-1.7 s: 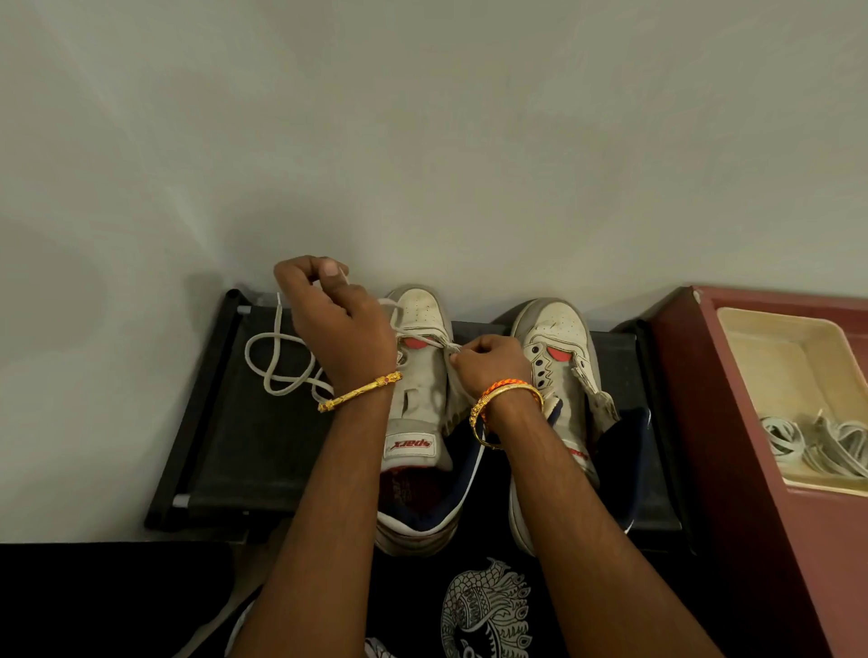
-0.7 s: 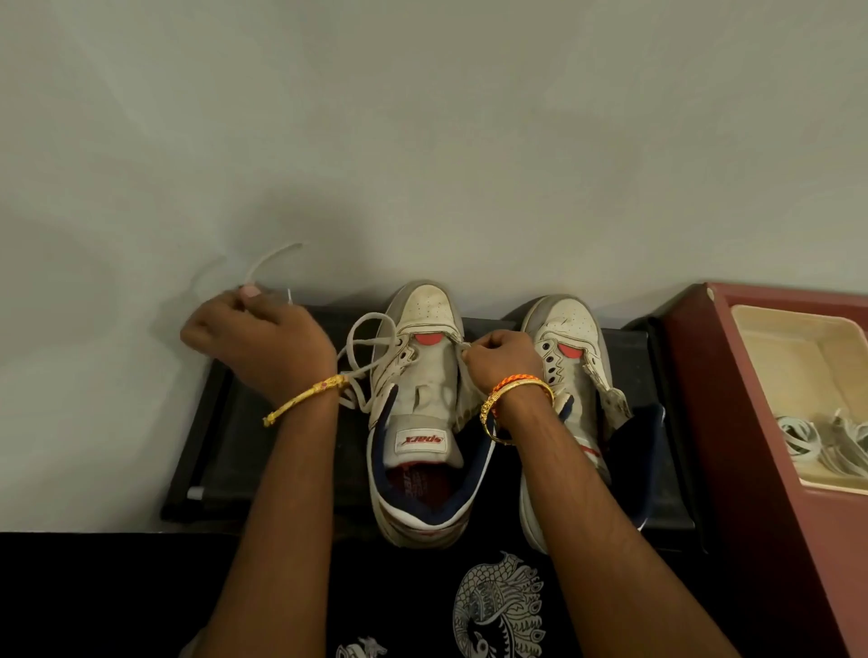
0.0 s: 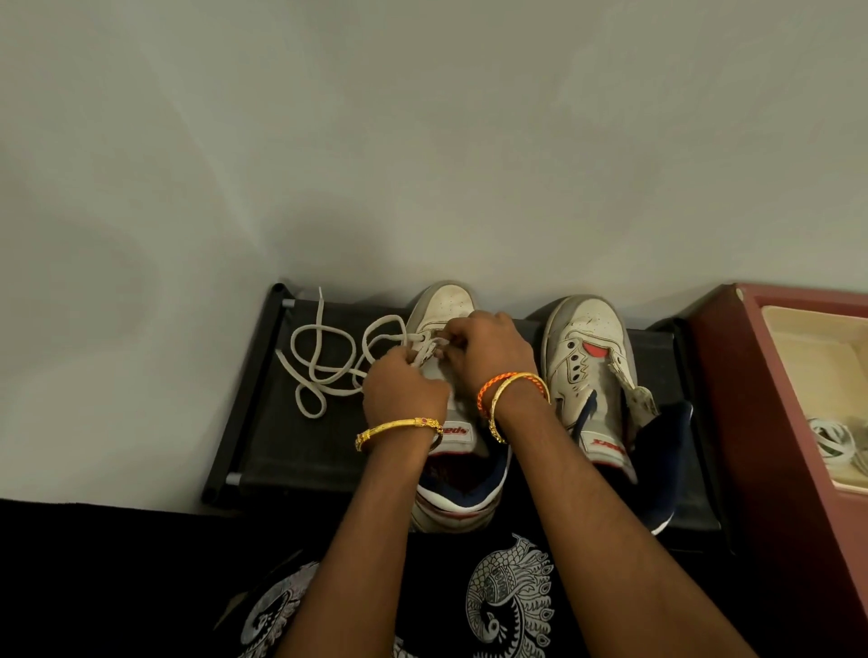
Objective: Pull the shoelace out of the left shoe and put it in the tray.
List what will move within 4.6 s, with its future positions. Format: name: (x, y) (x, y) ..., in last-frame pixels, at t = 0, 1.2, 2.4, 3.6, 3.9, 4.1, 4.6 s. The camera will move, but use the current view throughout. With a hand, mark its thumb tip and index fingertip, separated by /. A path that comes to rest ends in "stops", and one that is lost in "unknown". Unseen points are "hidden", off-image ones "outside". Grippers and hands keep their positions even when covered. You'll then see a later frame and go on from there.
white shoelace: (346, 357) (439, 329) (403, 327) (414, 324) (480, 314) (498, 304) (434, 324)
white sneaker with navy lining: (454, 407) (472, 399) (475, 403) (466, 410) stops
left hand: (426, 374)/(411, 343) (418, 373)/(395, 343) (427, 339)/(412, 355) (436, 341)/(418, 358) (428, 339)/(411, 352) (432, 339)/(414, 351) (436, 343)/(386, 313)
right hand: (447, 335)/(442, 330) (591, 271)/(593, 264) (499, 300)/(491, 306) (447, 333)/(459, 336) (492, 316)/(497, 349) (516, 289)/(518, 307) (446, 334)/(463, 328)

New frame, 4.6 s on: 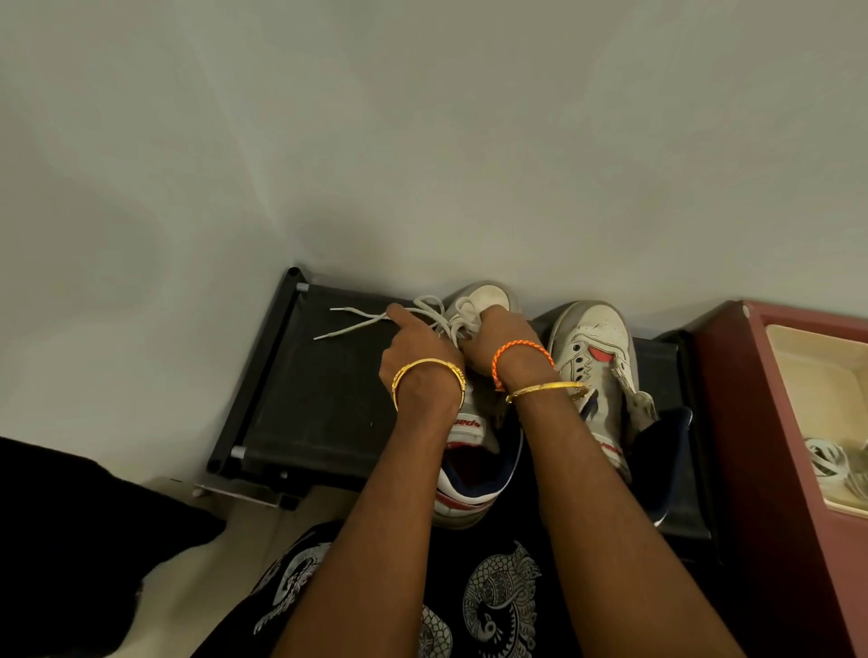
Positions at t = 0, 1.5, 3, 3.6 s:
white shoelace: (445, 319) (537, 327) (468, 341) (490, 326)
left hand: (446, 337)/(399, 305) (443, 339)/(426, 336) stops
right hand: (456, 330)/(473, 326) (501, 309)/(502, 334) (472, 352)/(493, 349) (491, 326)/(497, 339)

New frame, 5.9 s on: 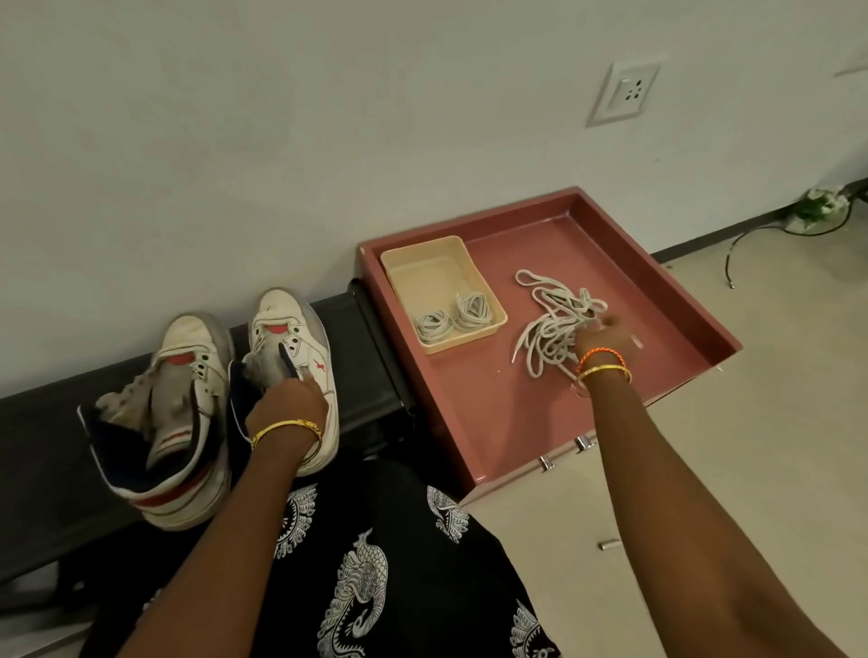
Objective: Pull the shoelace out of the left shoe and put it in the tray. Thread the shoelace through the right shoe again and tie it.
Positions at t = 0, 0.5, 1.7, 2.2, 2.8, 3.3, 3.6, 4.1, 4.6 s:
white shoelace: (568, 315) (563, 312) (579, 336) stops
white shoelace: (472, 311) (472, 311) (469, 246) (376, 350) (347, 331) (333, 341) (344, 359) stops
left hand: (304, 365)/(293, 395) (312, 371)/(301, 392) (317, 378)/(301, 393) (370, 374)/(356, 331) (272, 294)/(253, 271) (281, 303)/(269, 287) (275, 327)/(278, 330) (295, 334)/(294, 320) (290, 333)/(289, 330)

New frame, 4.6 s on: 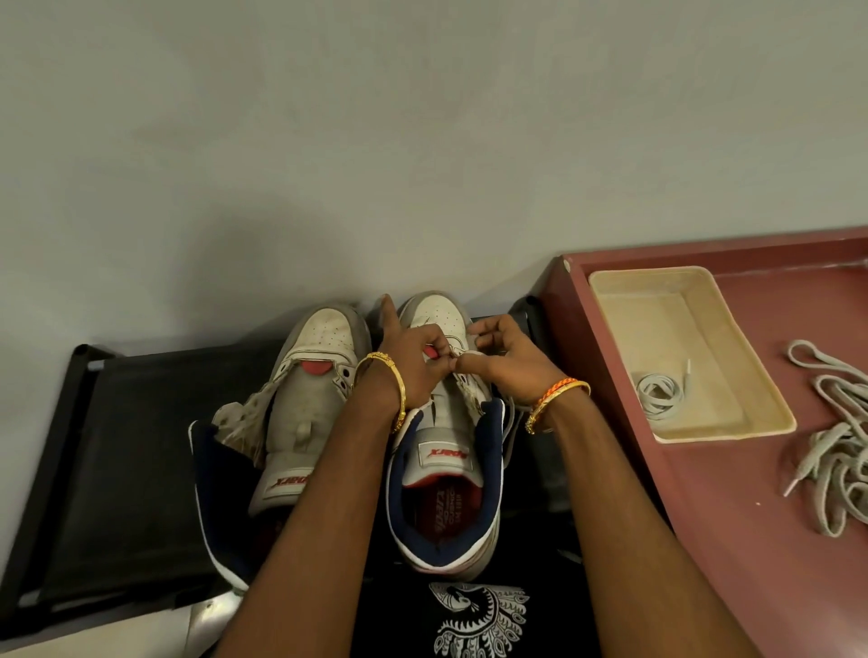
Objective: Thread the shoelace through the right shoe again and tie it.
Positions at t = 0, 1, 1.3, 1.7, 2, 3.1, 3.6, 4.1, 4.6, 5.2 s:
white shoelace: (510, 414) (413, 342) (382, 338) (450, 371) (429, 371) (424, 373) (423, 375) (424, 377) (421, 376) (345, 344)
white sneaker with navy lining: (446, 437) (437, 440) (437, 439) (434, 440) (438, 434) (437, 431) (437, 432) (437, 430) (438, 429) (427, 433)
left hand: (446, 362)/(446, 357) (253, 248)/(275, 246) (246, 244)/(281, 261) (392, 302)/(398, 326) (381, 352)/(390, 345) (395, 356)/(392, 345) (395, 357)/(391, 348) (393, 356)/(391, 347) (382, 335)/(389, 342) (129, 304)/(128, 295)
right hand: (445, 363)/(465, 334) (422, 369)/(460, 335) (425, 364)/(442, 331) (426, 318)/(416, 318) (423, 349)/(423, 354) (417, 354)/(409, 352) (421, 356)/(412, 352) (416, 359)/(408, 358) (410, 349)/(413, 337) (438, 378)/(454, 379)

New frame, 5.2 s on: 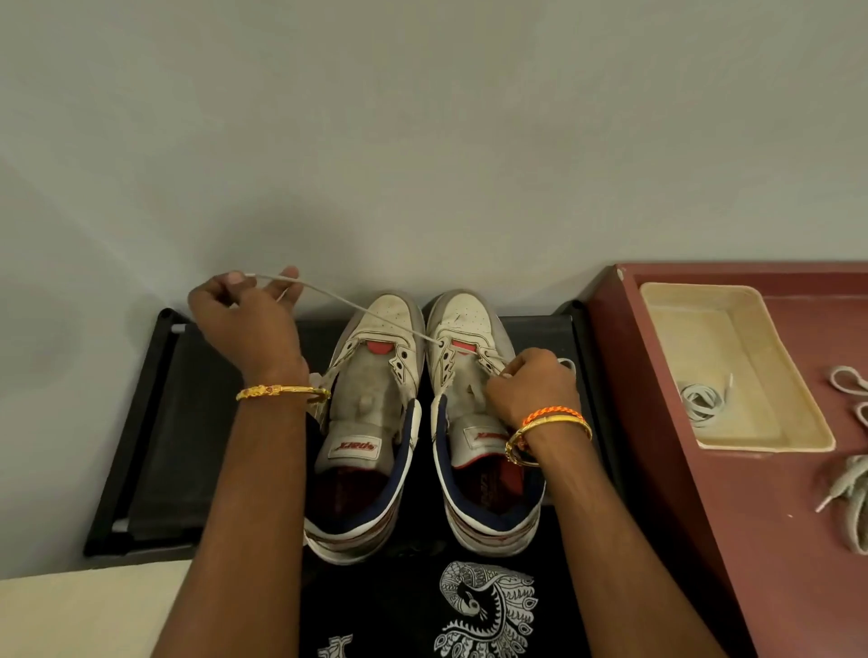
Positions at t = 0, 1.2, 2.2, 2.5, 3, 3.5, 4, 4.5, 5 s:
white shoelace: (414, 332) (399, 325) (429, 335) (429, 341) (459, 337) (463, 336) (469, 336) stops
left hand: (239, 279)/(239, 271) (206, 292)/(214, 275) (377, 305)/(387, 300) (369, 317)/(365, 291) (433, 331)/(436, 330) (433, 334)/(433, 335) (434, 333)/(436, 332) (438, 335)/(433, 336) (423, 290)/(440, 305)
right hand: (493, 372)/(506, 374) (498, 349)/(519, 370) (491, 362)/(508, 370) (544, 331)/(540, 338) (514, 367)/(522, 379) (524, 330)/(524, 350) (554, 291)/(556, 284) (513, 344)/(512, 347) (516, 308)/(519, 318)

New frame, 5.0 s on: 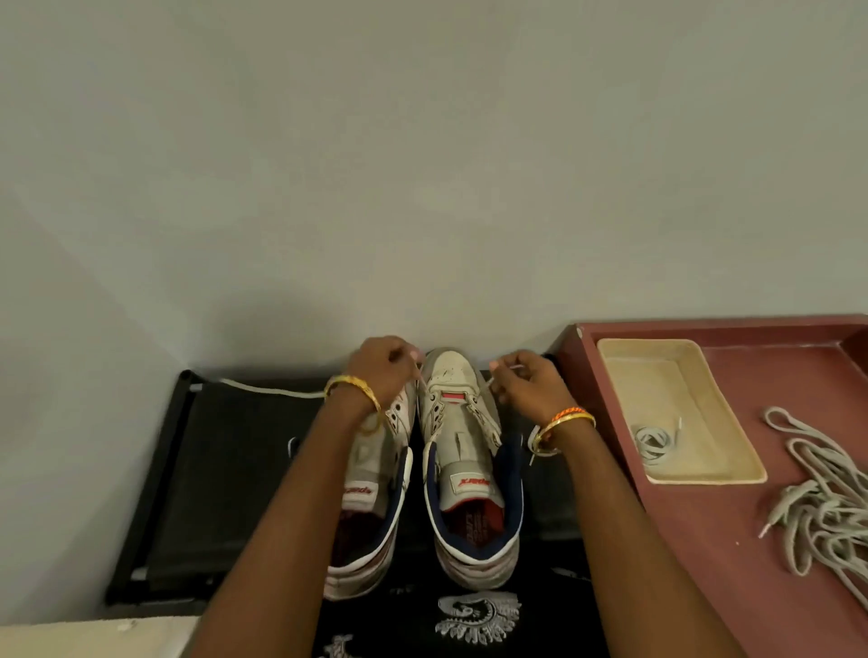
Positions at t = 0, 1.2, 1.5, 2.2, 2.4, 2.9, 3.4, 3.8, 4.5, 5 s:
white shoelace: (452, 388) (454, 392) (453, 389) (433, 392) (455, 393) (559, 161) hidden hidden hidden hidden
left hand: (411, 353)/(425, 365) (417, 396)/(423, 386) (424, 397)/(415, 397) (373, 365)/(364, 391) (384, 349)/(395, 347) unknown
right hand: (490, 365)/(492, 374) (503, 408)/(503, 412) (470, 418)/(489, 409) (479, 403)/(495, 413) (523, 354)/(519, 365) outside unknown

